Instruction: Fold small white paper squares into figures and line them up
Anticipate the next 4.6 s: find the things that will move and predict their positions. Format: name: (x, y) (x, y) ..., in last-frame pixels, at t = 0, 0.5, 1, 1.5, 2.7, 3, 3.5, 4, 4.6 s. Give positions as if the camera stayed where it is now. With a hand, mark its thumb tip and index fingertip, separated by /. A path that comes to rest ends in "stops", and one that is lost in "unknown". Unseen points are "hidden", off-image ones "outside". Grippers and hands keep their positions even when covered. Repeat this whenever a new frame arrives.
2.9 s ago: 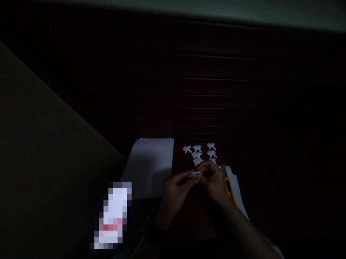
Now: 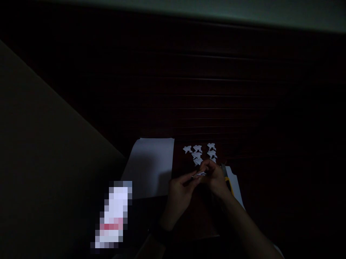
left hand: (199, 178)/(199, 171) (191, 171)/(191, 166) (191, 171)/(194, 171) (192, 174)/(193, 179) (190, 178)/(196, 172) (190, 179)/(197, 174) (188, 181)/(198, 179) (189, 180)/(196, 175) (191, 180)/(196, 170)
right hand: (196, 176)/(202, 170) (195, 170)/(196, 167) (196, 172)/(196, 168) (196, 175)/(200, 168) (199, 177)/(198, 174) (199, 178)/(199, 177) (201, 179)/(200, 180) (199, 180)/(201, 175) (201, 177)/(201, 170)

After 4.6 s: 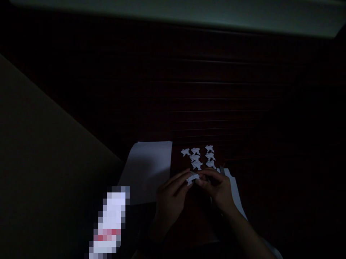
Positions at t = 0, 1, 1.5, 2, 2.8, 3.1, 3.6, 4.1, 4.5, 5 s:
small white folded paper figure: (193, 178) (190, 174) (190, 175) (192, 174) (195, 179) (198, 175) (192, 185) (189, 180) (193, 186) (194, 185)
left hand: (189, 184)/(192, 174) (185, 176)/(182, 169) (188, 177)/(191, 183) (191, 179)/(193, 181) (192, 184)/(192, 191) (185, 176)/(191, 183) (190, 179)/(190, 180) (185, 177)/(186, 176) (190, 180)/(191, 180) (190, 180)/(192, 185)
right hand: (198, 181)/(198, 174) (194, 177)/(193, 178) (195, 176)/(194, 183) (197, 176)/(197, 184) (194, 180)/(197, 196) (194, 177)/(197, 190) (187, 188)/(198, 199) (185, 188)/(188, 182) (187, 190)/(190, 199) (188, 188)/(189, 196)

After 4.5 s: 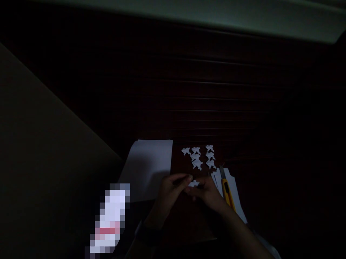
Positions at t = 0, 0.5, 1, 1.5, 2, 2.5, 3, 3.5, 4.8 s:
small white folded paper figure: (194, 184) (195, 183) (190, 182) (187, 179) (188, 175) (188, 185) (187, 193) (188, 193) (182, 186)
dark pen: hidden hidden hidden hidden hidden (210, 185) (210, 185) hidden (196, 172)
left hand: (190, 178)/(191, 178) (191, 178)/(192, 183) (187, 175)/(189, 178) (183, 174)/(185, 174) (182, 171)/(184, 168) (186, 188)/(187, 182) (187, 195)/(189, 187) (191, 204)/(195, 193) (197, 212)/(193, 195)
right hand: (188, 188)/(191, 196) (188, 186)/(190, 194) (191, 178)/(191, 191) (189, 179)/(191, 182) (192, 176)/(193, 180) (192, 189)/(189, 194) (229, 190)/(227, 187) (208, 187)/(205, 182) (186, 177)/(186, 178)

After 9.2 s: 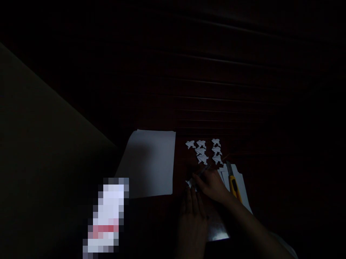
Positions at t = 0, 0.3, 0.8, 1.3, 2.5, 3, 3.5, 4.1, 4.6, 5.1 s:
small white folded paper figure: (190, 184) (190, 184) (190, 184) (190, 184) (190, 184) (190, 184) (190, 184) (190, 184) (191, 183) (187, 155)
dark pen: (204, 171) (204, 171) (204, 171) (204, 171) (204, 171) (214, 173) hidden hidden hidden hidden
left hand: (205, 212)/(200, 193) (205, 213)/(200, 194) (204, 212)/(200, 193) (206, 212)/(200, 193) (205, 212)/(201, 194) (203, 212)/(200, 193) (204, 226)/(206, 222) (202, 250)/(196, 250) (199, 244)/(197, 247) (197, 238)/(196, 242)
right hand: (196, 175)/(195, 177) (196, 175)/(194, 176) (196, 176)/(195, 177) (196, 175)/(195, 176) (196, 176)/(195, 178) (206, 172)/(202, 171) (221, 196)/(212, 182) (210, 197)/(214, 191) (192, 193)/(198, 187) (189, 160)/(190, 155)

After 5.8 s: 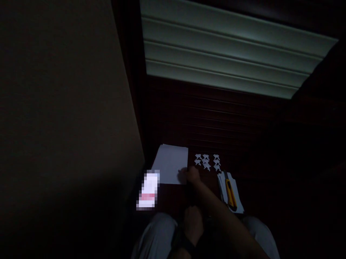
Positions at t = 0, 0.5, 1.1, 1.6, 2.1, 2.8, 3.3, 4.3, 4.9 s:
right hand: (184, 171)/(187, 172) (185, 169)/(187, 168) (184, 166)/(185, 165) (185, 173)/(185, 174) (189, 161)/(187, 160) (181, 149)/(182, 147) (182, 146)/(183, 146) (181, 146)/(184, 141) (182, 149)/(183, 149)

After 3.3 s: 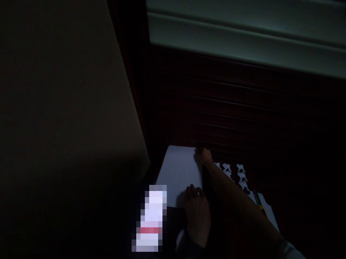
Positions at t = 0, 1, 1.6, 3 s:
large white paper sheet: (181, 176) (181, 174) (182, 176) outside
left hand: (205, 201)/(201, 190) (206, 200)/(201, 190) (206, 198)/(202, 190) outside
right hand: (197, 150)/(197, 150) (196, 150)/(200, 144) (198, 157)/(199, 156) (300, 253)/(275, 229)

